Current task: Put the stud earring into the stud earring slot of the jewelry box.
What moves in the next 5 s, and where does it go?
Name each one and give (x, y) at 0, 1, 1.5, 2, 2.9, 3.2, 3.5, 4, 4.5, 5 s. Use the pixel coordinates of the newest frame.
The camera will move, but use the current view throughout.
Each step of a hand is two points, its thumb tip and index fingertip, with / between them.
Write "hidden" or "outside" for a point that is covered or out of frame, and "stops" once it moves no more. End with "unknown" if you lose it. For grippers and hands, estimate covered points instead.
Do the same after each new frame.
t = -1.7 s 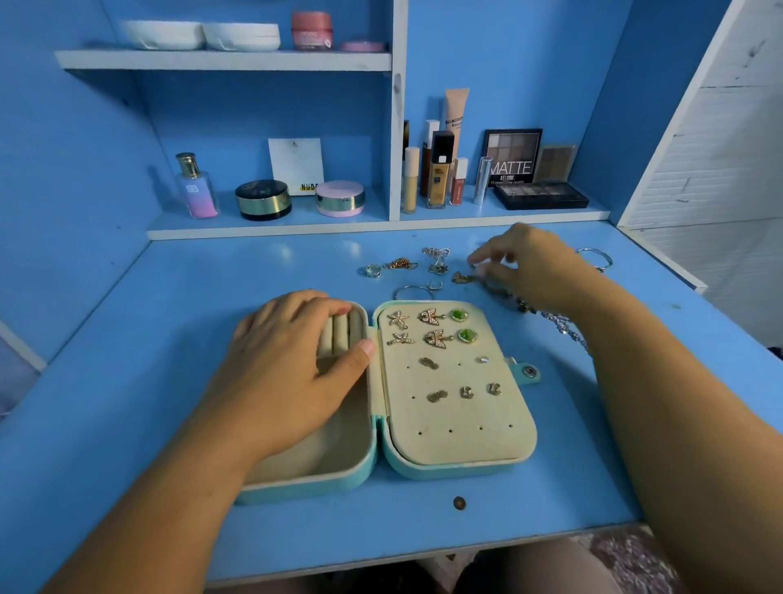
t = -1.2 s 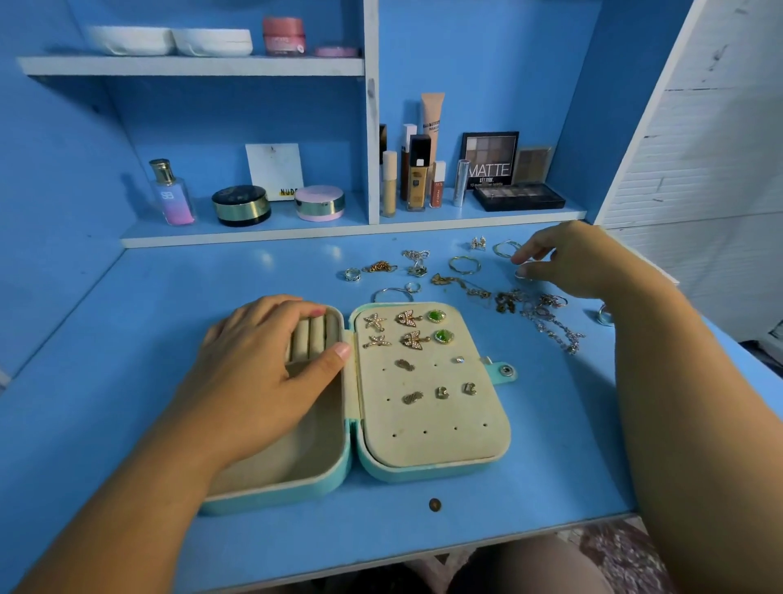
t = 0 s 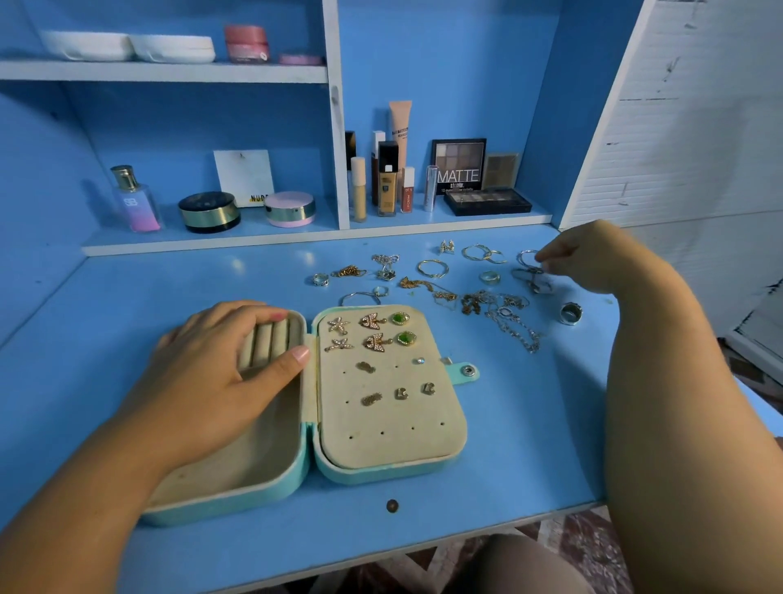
small stud earring: (385, 274) (385, 274) (385, 274) (385, 274) (385, 274) hidden hidden hidden (387, 368) (387, 371)
silver chain necklace with pendant: (509, 320) (511, 322) (503, 318) (498, 308) (465, 305) (453, 303) (440, 302) (440, 302) hidden hidden
left hand: (301, 350)/(293, 318) (300, 349)/(292, 317) (299, 348)/(292, 315) (299, 348)/(292, 317) (309, 353)/(312, 303) (306, 350)/(311, 303) (304, 350)/(309, 301) (301, 353)/(307, 300) (303, 354)/(307, 305) (306, 355)/(309, 306)
right hand: (543, 265)/(535, 261) (500, 318)/(524, 319) (492, 289)/(512, 297) (484, 268)/(486, 281) (392, 265)/(387, 252) (393, 263)/(395, 262) (374, 259)/(374, 257) (366, 259)/(372, 259) (389, 355)/(392, 350) (444, 294)/(435, 294)

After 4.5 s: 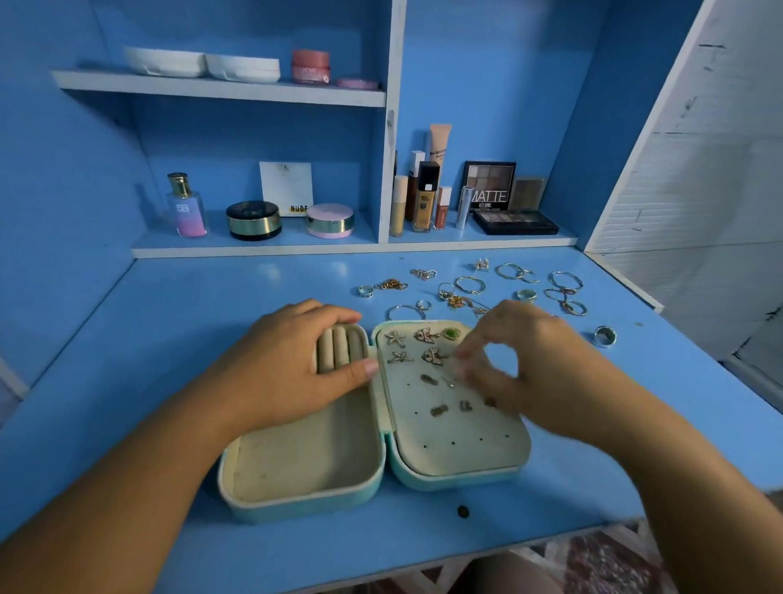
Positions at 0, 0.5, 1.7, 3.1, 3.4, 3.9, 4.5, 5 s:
beige hinged earring panel of the jewelry box: (447, 402) (447, 402) (464, 396) (462, 388) (464, 386) (464, 386) (466, 385) (475, 369)
left hand: (377, 365)/(365, 316) (379, 365)/(368, 318) (465, 371)/(455, 380) (460, 352)/(466, 350) (457, 348)/(464, 350) (455, 349)/(461, 356) (461, 361)/(459, 346) (531, 473)/(471, 351)
right hand: (454, 368)/(455, 364) (491, 311)/(482, 311) (459, 324)/(460, 327) (465, 306)/(459, 299) (466, 303)/(459, 297) (465, 303)/(457, 296) (465, 299)/(458, 292) (483, 287)/(453, 276)

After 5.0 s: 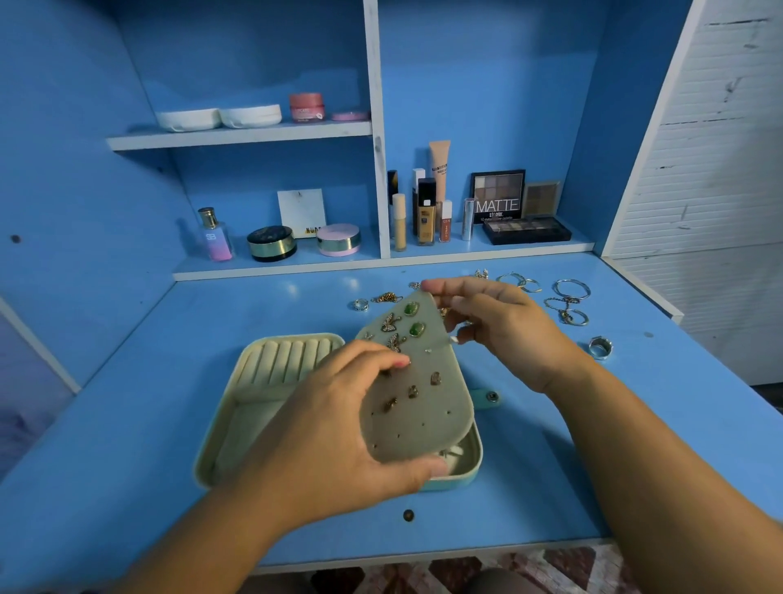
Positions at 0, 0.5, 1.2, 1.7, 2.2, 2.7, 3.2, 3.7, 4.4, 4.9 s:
beige hinged earring panel of the jewelry box: (412, 377) (381, 357) (359, 349) (361, 348) (355, 348) stops
left hand: (453, 479)/(422, 361) (397, 423)/(386, 345) (379, 449)/(360, 350) (374, 439)/(355, 349) (366, 440)/(355, 347) (360, 433)/(356, 351) (360, 427)/(357, 348) stops
right hand: (449, 299)/(421, 289) (517, 310)/(502, 304) (512, 310)/(504, 304) (456, 315)/(454, 304) (438, 306)/(438, 301) (402, 329)/(397, 337) (372, 341)/(364, 345) stops

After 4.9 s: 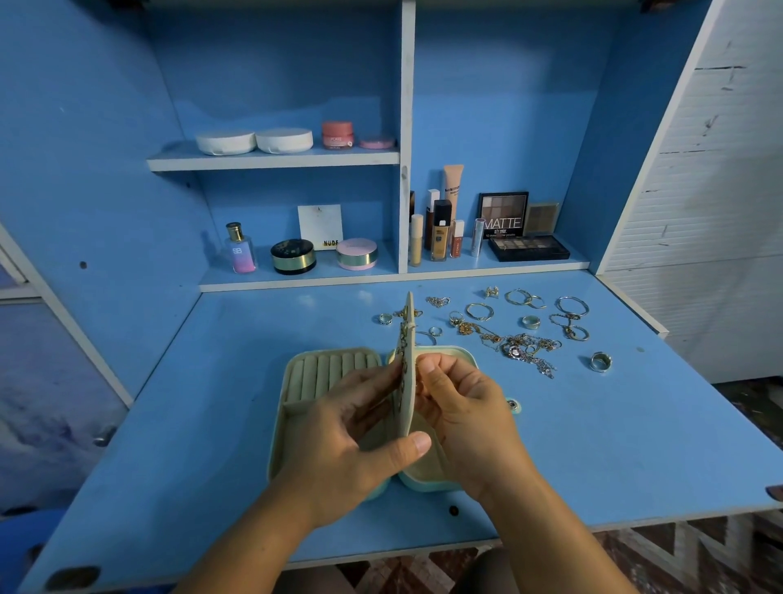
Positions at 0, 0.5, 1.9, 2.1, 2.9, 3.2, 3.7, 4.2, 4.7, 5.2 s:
right hand: (423, 362)/(409, 370) (418, 359)/(404, 368) (436, 383)/(435, 384) (430, 366)/(427, 371) (422, 359)/(414, 367) (424, 361)/(414, 370) (426, 359)/(416, 370) (423, 361)/(416, 371) stops

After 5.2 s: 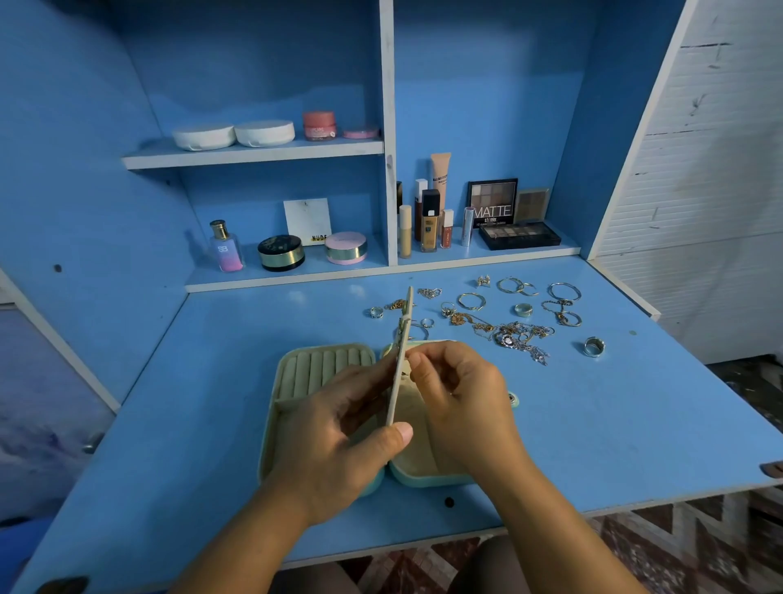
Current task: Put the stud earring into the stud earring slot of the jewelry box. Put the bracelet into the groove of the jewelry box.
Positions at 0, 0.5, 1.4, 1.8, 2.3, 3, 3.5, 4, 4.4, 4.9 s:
beige hinged earring panel of the jewelry box: (400, 359) (398, 358) (406, 363) (434, 395) (436, 409) (439, 401) stops
thin silver hoop bracelet: (510, 285) (510, 285) (510, 285) (510, 285) (510, 285) (510, 285) (505, 285) (498, 302) (517, 346) (524, 342)
left hand: (402, 424)/(408, 366) (401, 423)/(407, 373) (410, 427)/(407, 357) (455, 459)/(425, 356) (386, 400)/(367, 339) (387, 395)/(366, 335) (383, 393)/(364, 337) (385, 391)/(365, 338) (439, 333)/(425, 305) (483, 300)/(462, 285)
right hand: (409, 354)/(407, 364) (404, 346)/(404, 363) (421, 367)/(412, 375) (457, 384)/(445, 374) (474, 414)/(483, 389) (522, 294)/(518, 287) (501, 282)/(506, 271) (491, 286)/(494, 287) (520, 336)/(522, 340) (528, 328)/(527, 335)

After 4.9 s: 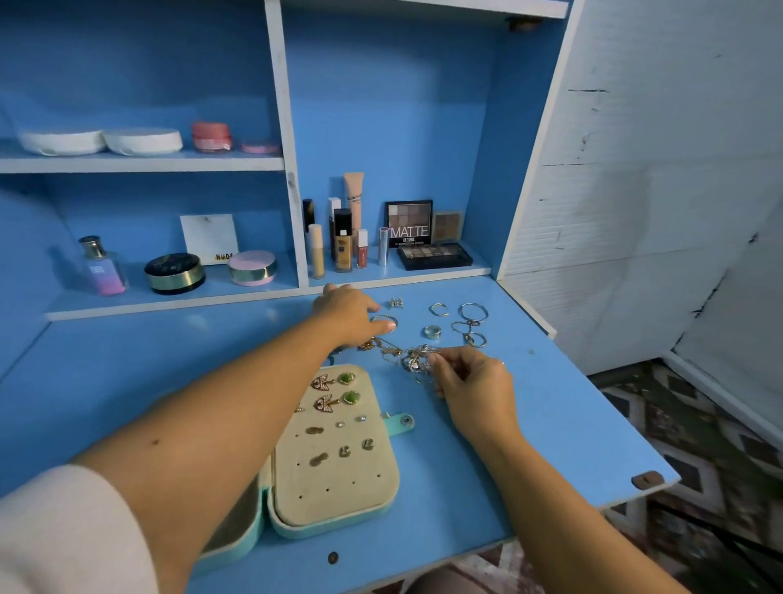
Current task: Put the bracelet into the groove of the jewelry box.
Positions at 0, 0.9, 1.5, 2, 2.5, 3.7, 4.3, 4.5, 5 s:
thin silver hoop bracelet: (423, 369) (417, 375) (311, 444) (298, 494) (219, 481) stops
thin silver hoop bracelet: (383, 322) (349, 316) (194, 452) (192, 484) stops
left hand: (395, 323)/(377, 306) (351, 299)/(358, 301) (192, 424)/(198, 427) (204, 447)/(211, 443) (101, 441)/(109, 395) (112, 469)/(110, 426) (140, 408)/(135, 383) (120, 424)/(131, 398) (120, 434)/(121, 391)
right hand: (431, 352)/(430, 360) (427, 355)/(427, 363) (334, 405)/(332, 407) (306, 466)/(311, 456) (221, 437)/(231, 428) (314, 360)/(313, 345) (312, 342)/(317, 335) (295, 361)/(297, 334) (291, 353)/(309, 361)

